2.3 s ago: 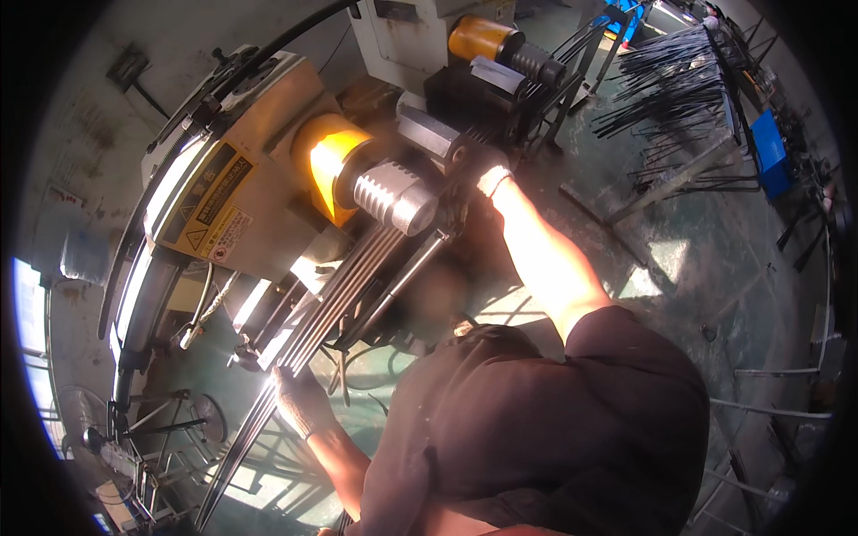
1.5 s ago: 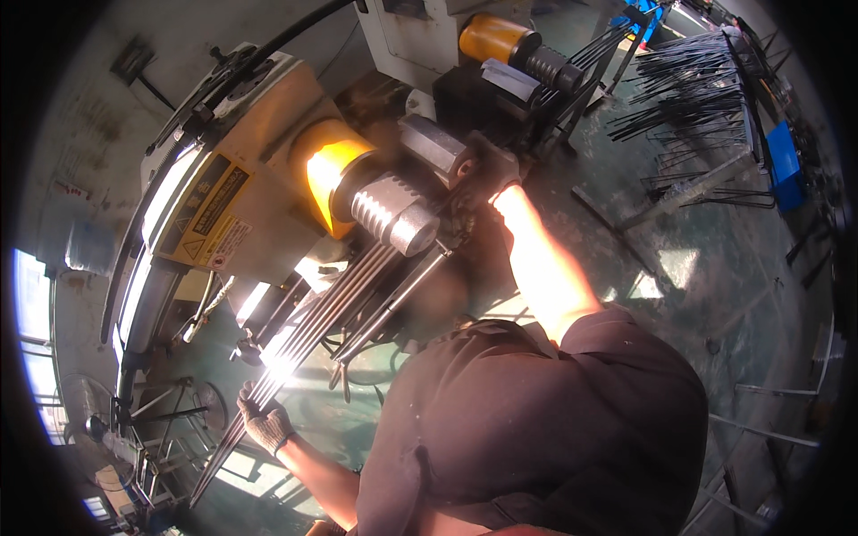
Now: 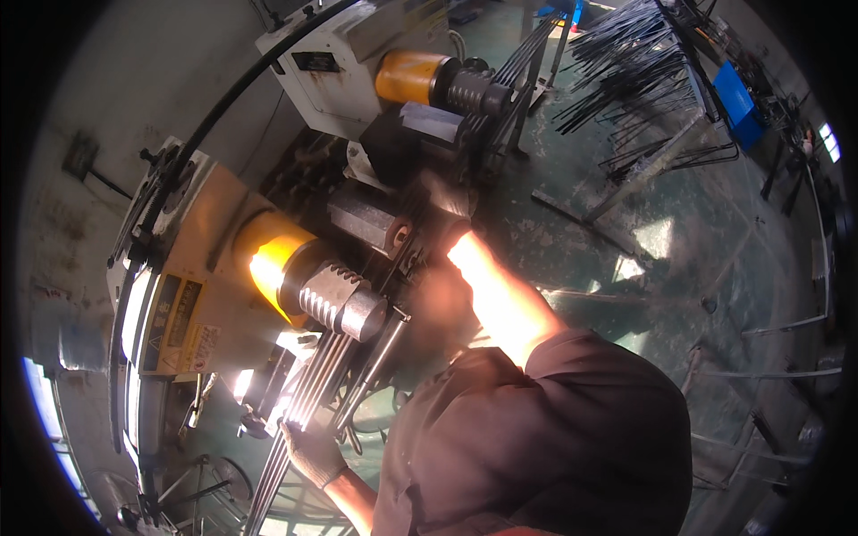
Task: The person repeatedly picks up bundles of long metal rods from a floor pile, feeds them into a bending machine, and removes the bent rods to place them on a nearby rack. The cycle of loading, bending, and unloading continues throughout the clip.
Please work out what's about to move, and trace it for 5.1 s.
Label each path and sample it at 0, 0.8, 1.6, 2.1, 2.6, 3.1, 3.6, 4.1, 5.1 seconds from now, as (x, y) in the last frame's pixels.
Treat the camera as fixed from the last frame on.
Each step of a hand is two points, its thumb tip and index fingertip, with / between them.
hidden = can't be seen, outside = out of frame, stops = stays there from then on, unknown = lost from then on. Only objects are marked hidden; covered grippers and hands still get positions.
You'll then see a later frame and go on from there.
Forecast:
bundle of long dark metal rods: (402, 260) (356, 320) (353, 326) (425, 238) (460, 263) (413, 284) (414, 198) (403, 208) (444, 172)
left hand: (304, 425)/(296, 420) (260, 513)/(257, 504) outside outside (360, 458)/(348, 455) (354, 404)/(342, 395) (319, 439)/(323, 427) (260, 498)/(263, 486) (79, 430)/(58, 410)
right hand: (416, 179)/(411, 192) (452, 174)/(451, 181) (502, 319)/(501, 326) (475, 336)/(480, 337) (489, 278)/(496, 287) (508, 276)/(513, 285) (533, 318)/(544, 321) (519, 156)/(523, 149) outside

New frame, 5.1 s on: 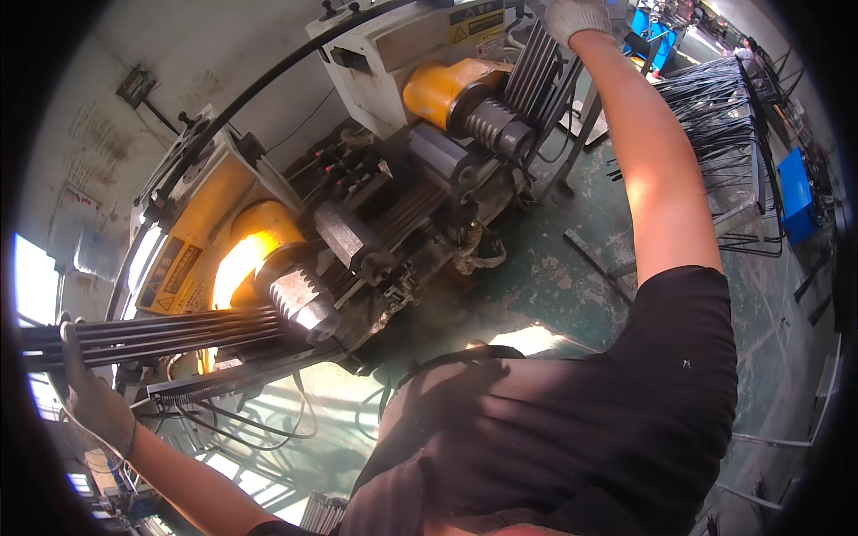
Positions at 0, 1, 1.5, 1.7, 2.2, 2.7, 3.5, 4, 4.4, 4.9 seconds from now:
bundle of long dark metal rods: (409, 214) (398, 223) (399, 220) (395, 222) (401, 223) (409, 224) (418, 219) (599, 261) (744, 279) (755, 236)
left hand: (71, 338)/(58, 319) (103, 212)/(94, 186) (99, 206)/(94, 185) (75, 190)/(78, 172) (82, 229)/(83, 213) (98, 256)/(97, 237) (85, 282)/(88, 256) (274, 477)/(270, 461) (498, 404)/(497, 396) (607, 355)/(601, 342)
right hand: outside outside outside outside outside outside (407, 175)/(397, 182) (580, 235)/(569, 247) (742, 248)/(735, 255) (744, 217)/(746, 217)

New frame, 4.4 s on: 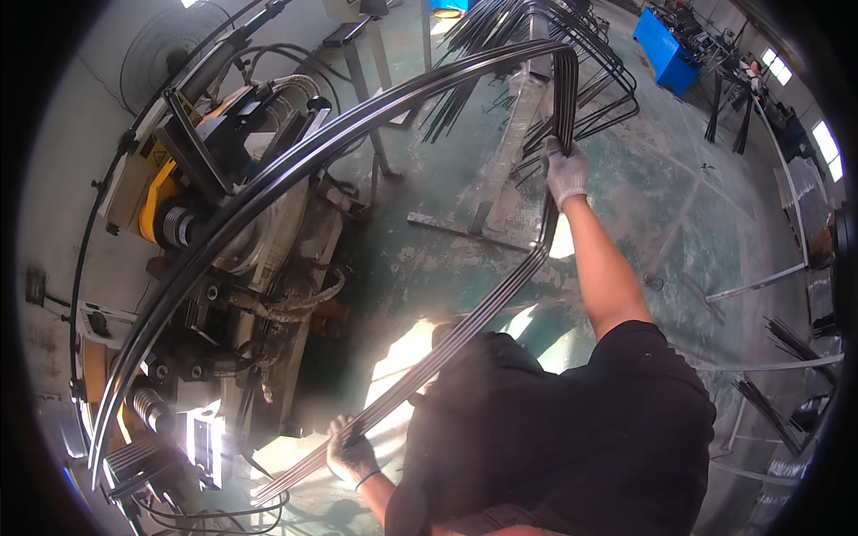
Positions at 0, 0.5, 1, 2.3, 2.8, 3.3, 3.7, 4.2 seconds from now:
bundle of long dark metal rods: (558, 174) (586, 111) (586, 51) hidden hidden hidden hidden hidden
left hand: (341, 433)/(339, 425) (450, 336)/(439, 325) (472, 350)/(460, 355) (481, 531)/(474, 533) outside outside outside outside
right hand: (546, 138)/(545, 152) (567, 99)/(571, 97) (584, 54)/(591, 47) (380, 523)/(366, 518) outside outside outside outside

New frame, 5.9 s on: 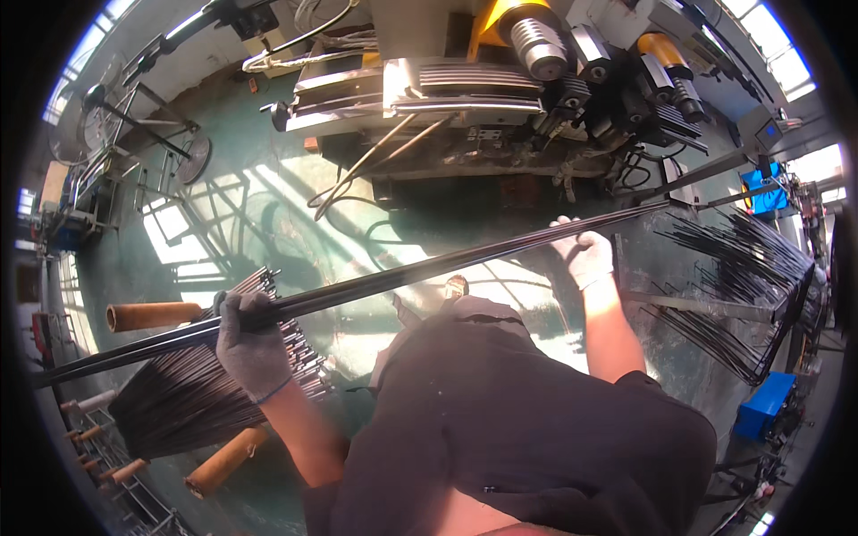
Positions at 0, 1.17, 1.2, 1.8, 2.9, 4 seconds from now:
bundle of long dark metal rods: (402, 276) (582, 98) (585, 98) (576, 100) (552, 106) (521, 95)
left hand: (229, 300)/(230, 289) (284, 99)/(295, 89) (284, 99)/(294, 89) (338, 99)/(338, 91) (358, 95)/(360, 84) (343, 88)/(351, 87)
right hand: (576, 229)/(576, 221) (626, 100)/(617, 98) (625, 98)/(616, 96) (622, 94)/(609, 95) (605, 92)/(599, 97) (613, 96)/(600, 100)

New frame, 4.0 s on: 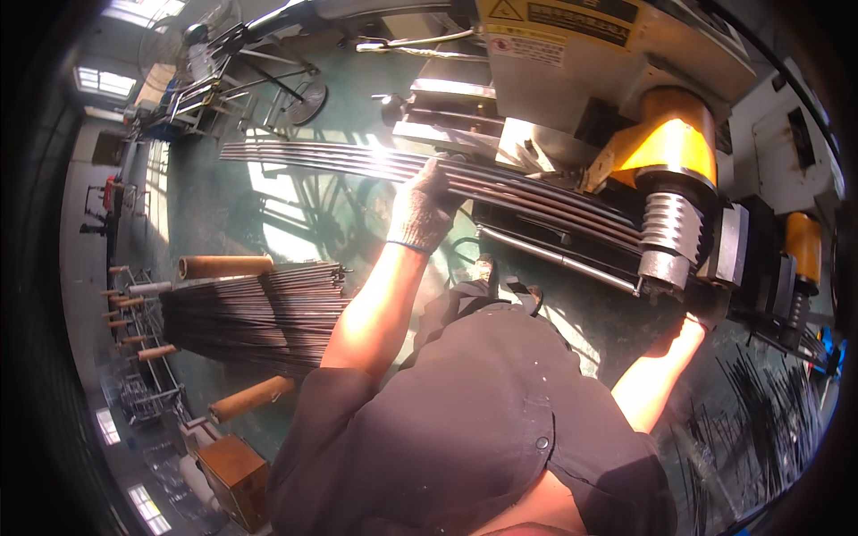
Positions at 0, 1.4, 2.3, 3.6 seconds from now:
bundle of long dark metal rods: (630, 237) (649, 236) (652, 293) (704, 239)
left hand: (434, 164)/(445, 162) (226, 155)/(239, 146) (445, 215)/(447, 202) (380, 161)/(405, 152)
right hand: (732, 257)/(718, 250) (600, 341)/(588, 341) (638, 356)/(627, 359) (753, 261)/(746, 248)

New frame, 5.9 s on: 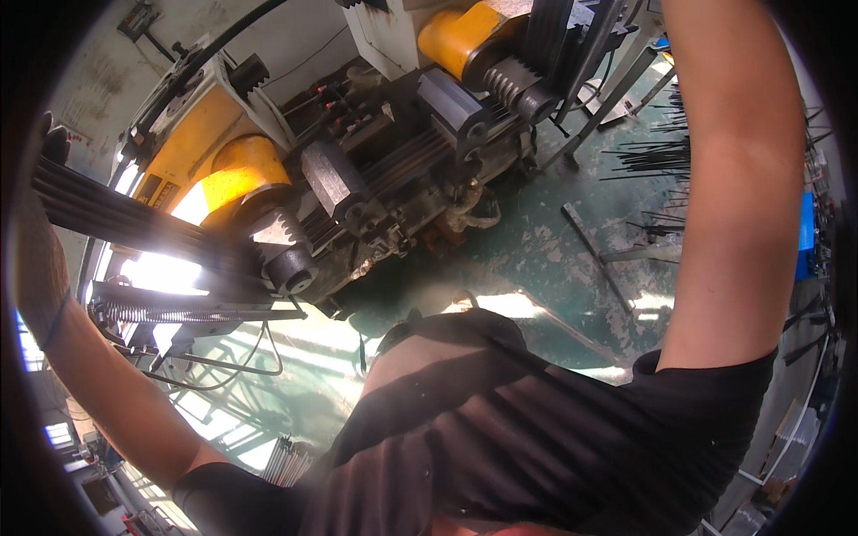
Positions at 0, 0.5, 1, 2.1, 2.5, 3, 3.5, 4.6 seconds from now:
bundle of long dark metal rods: (399, 163) (400, 162) (405, 163) (395, 183) (412, 182) (609, 272) (758, 288) (772, 216)
right hand: (515, 12)/outside (505, 14)/(512, 4) (499, 15)/(506, 6) (466, 160)/(469, 149) (409, 161)/(395, 175) (589, 236)/(577, 246) (756, 263)/(748, 271) (777, 228)/(783, 236)

